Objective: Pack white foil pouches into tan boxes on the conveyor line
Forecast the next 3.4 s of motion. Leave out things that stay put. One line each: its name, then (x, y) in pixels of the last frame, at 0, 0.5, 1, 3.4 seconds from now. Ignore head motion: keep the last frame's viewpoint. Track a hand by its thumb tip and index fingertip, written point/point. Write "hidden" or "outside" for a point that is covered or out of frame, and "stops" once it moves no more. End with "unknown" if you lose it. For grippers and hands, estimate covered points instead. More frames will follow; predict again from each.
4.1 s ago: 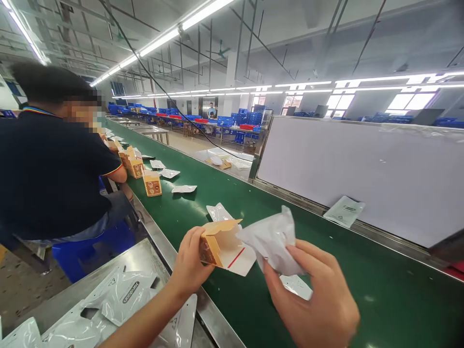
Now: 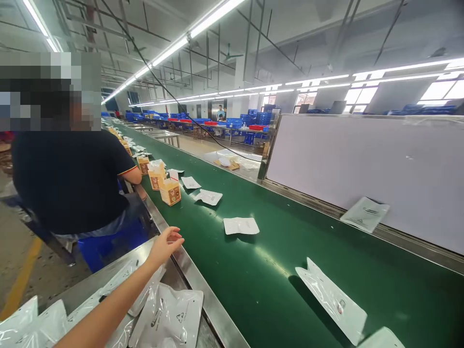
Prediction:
tan cardboard box: (170, 191) (174, 194) (232, 251) hidden
white foil pouch: (334, 300) (334, 300) (300, 287) hidden
tan cardboard box: (157, 175) (157, 175) (157, 175) (226, 249)
white foil pouch: (241, 226) (241, 226) (241, 226) (267, 254)
left hand: (184, 239)/(179, 231) (178, 200)/(160, 191) (222, 262)/(223, 235) (223, 265)/(216, 236)

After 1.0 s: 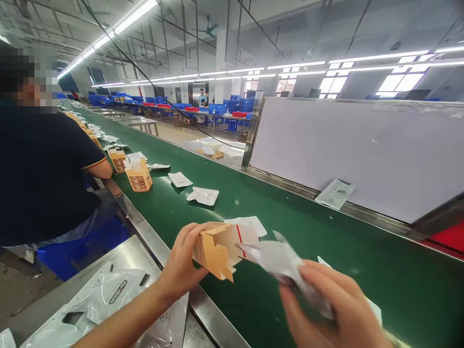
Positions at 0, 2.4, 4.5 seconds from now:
tan cardboard box: (138, 175) (210, 247) hidden
white foil pouch: (355, 293) (253, 244) hidden
tan cardboard box: (117, 159) (117, 159) (205, 222)
left hand: (207, 257)/(207, 229) (208, 260)/(200, 231) (198, 233)/(189, 207)
right hand: (294, 279)/(299, 274) (267, 272)/(255, 254) unknown

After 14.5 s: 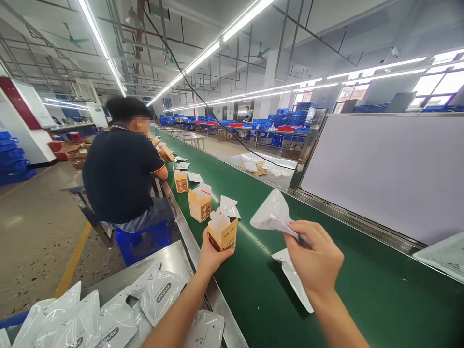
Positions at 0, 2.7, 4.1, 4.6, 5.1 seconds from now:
tan cardboard box: (200, 204) (236, 242) outside hidden hidden
white foil pouch: (229, 207) outside hidden hidden hidden
tan cardboard box: (181, 181) (181, 181) (181, 181) (181, 181) (221, 230)
left hand: (231, 251)/(213, 228) (246, 259)/(219, 234) unknown
right hand: (288, 230)/(283, 230) outside outside unknown

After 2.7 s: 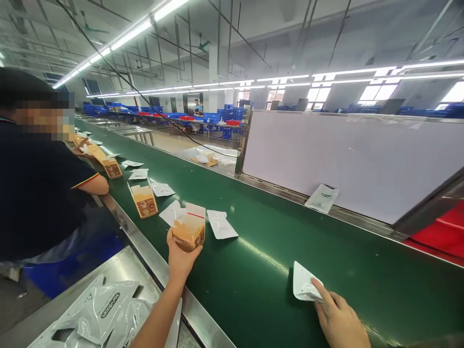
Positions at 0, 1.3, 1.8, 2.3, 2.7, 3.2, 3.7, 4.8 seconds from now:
tan cardboard box: (188, 230) (278, 302) hidden hidden hidden hidden hidden hidden
tan cardboard box: (144, 200) (144, 200) (144, 200) (175, 224) (181, 225) (224, 273) (239, 287) hidden
white foil pouch: (221, 224) (221, 224) (221, 224) (221, 224) (268, 262) (241, 269) (235, 287) hidden
right hand: (317, 299)/(315, 282) outside/(257, 328) unknown

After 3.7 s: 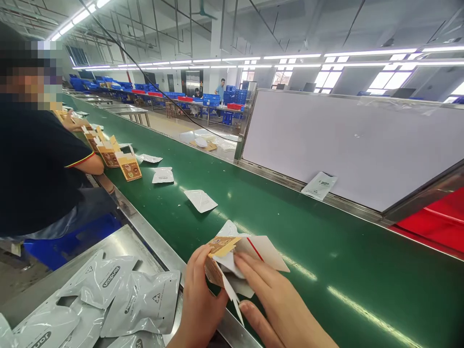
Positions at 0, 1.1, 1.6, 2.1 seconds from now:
tan cardboard box: (130, 165) (130, 165) (138, 177) (169, 194)
white foil pouch: (228, 230) (228, 230) (229, 217) (231, 204)
left hand: (215, 275)/(209, 249) (159, 241)/(156, 233) (144, 184)/(124, 175) (174, 212)/(167, 192)

